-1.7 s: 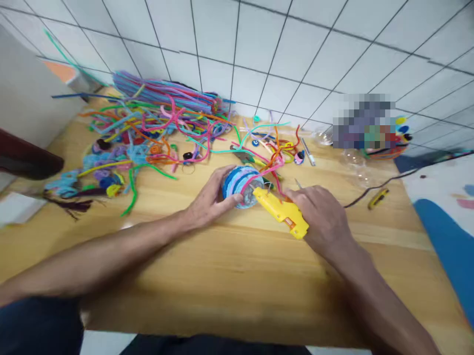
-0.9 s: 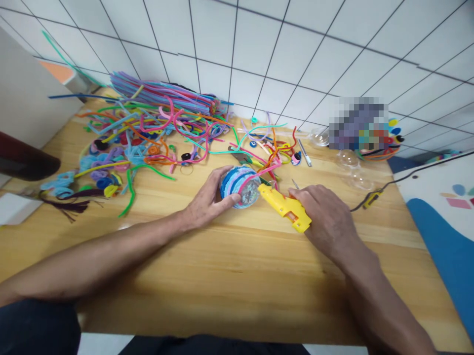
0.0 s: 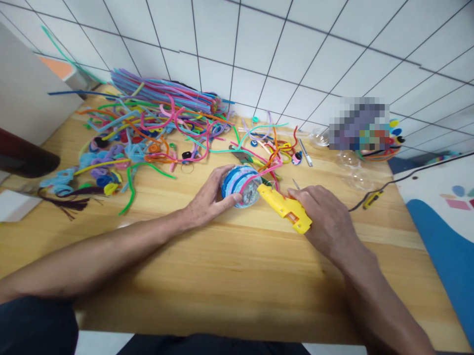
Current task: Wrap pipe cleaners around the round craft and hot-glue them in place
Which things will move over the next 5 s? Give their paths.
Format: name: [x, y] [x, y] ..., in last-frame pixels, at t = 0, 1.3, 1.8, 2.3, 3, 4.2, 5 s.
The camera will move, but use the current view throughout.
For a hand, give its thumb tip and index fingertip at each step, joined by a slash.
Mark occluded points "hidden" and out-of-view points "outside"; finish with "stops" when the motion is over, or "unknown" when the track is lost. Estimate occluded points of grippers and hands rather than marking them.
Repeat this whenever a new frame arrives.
yellow hot glue gun: [287, 207] [282, 214] [281, 214] [286, 209] [284, 208] [282, 214] [322, 190]
right hand: [290, 203]/[283, 195] [287, 208]/[275, 199] [286, 207]/[276, 201] [291, 203]/[280, 197] [290, 203]/[280, 195] [288, 206]/[277, 202] [311, 191]/[308, 184]

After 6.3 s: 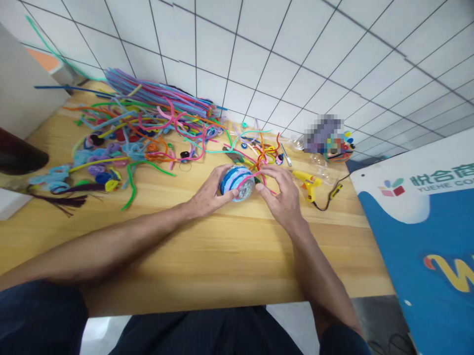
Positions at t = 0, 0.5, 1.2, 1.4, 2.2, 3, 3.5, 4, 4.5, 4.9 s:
pink pipe cleaner: [256, 175] [251, 180] [251, 185] [252, 187] [251, 188] stops
right hand: [256, 183]/[256, 172] [247, 179]/[248, 182] [247, 183]/[250, 188] [248, 185]/[251, 189] [247, 187]/[251, 192] stops

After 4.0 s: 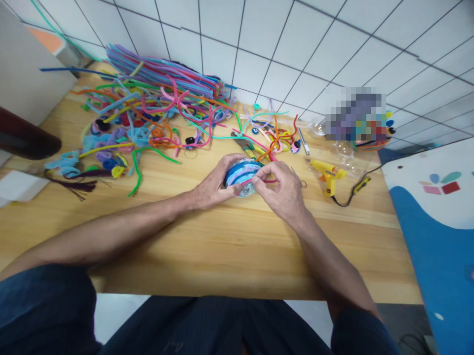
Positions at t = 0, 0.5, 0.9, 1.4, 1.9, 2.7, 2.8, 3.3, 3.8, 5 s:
left hand: [244, 192]/[245, 160] [245, 190]/[246, 160] [244, 187]/[245, 161] [244, 184]/[243, 157] [243, 185]/[243, 159] [244, 181]/[238, 159] [244, 181]/[239, 159] stops

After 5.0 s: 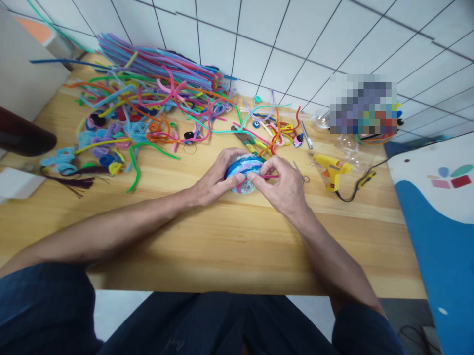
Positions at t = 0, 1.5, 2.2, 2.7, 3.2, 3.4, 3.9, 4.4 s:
left hand: [243, 180]/[247, 155] [245, 188]/[249, 154] [230, 154]/[228, 159] [234, 157]/[226, 160] [228, 151]/[225, 160] [234, 154]/[227, 158] [234, 156]/[228, 154] [244, 179]/[246, 150]

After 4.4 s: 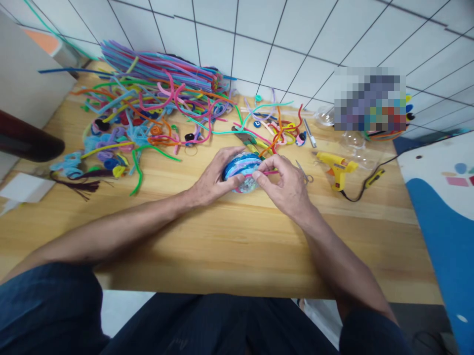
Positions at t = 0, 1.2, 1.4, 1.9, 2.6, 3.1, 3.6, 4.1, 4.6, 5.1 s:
left hand: [244, 180]/[246, 150] [247, 181]/[243, 153] [246, 179]/[243, 153] [247, 178]/[244, 154] [244, 176]/[238, 153] [244, 178]/[241, 153] [246, 178]/[243, 154] [240, 182]/[243, 148] [240, 187]/[242, 146] [241, 190]/[241, 145]

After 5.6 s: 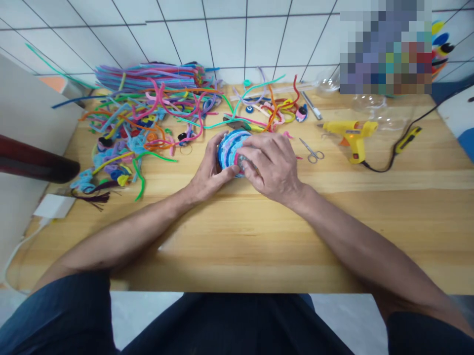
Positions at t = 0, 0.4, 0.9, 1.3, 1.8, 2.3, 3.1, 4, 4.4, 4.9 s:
pink pipe cleaner: [238, 158] [237, 158] [238, 158] [237, 160] [237, 156] [238, 157] [237, 157] [239, 155] [239, 155] [245, 149]
left hand: [237, 173]/[226, 134] [238, 173]/[227, 133] [235, 169]/[228, 133] [234, 168]/[227, 136] [234, 165]/[226, 138] [231, 161]/[225, 140] stops
right hand: [236, 163]/[230, 156] [234, 166]/[229, 157] [240, 170]/[230, 154] [236, 170]/[230, 155] [236, 173]/[231, 153] [234, 175]/[232, 152] [235, 173]/[235, 152] [234, 173]/[236, 152] [235, 174]/[237, 153] [235, 173]/[240, 148]

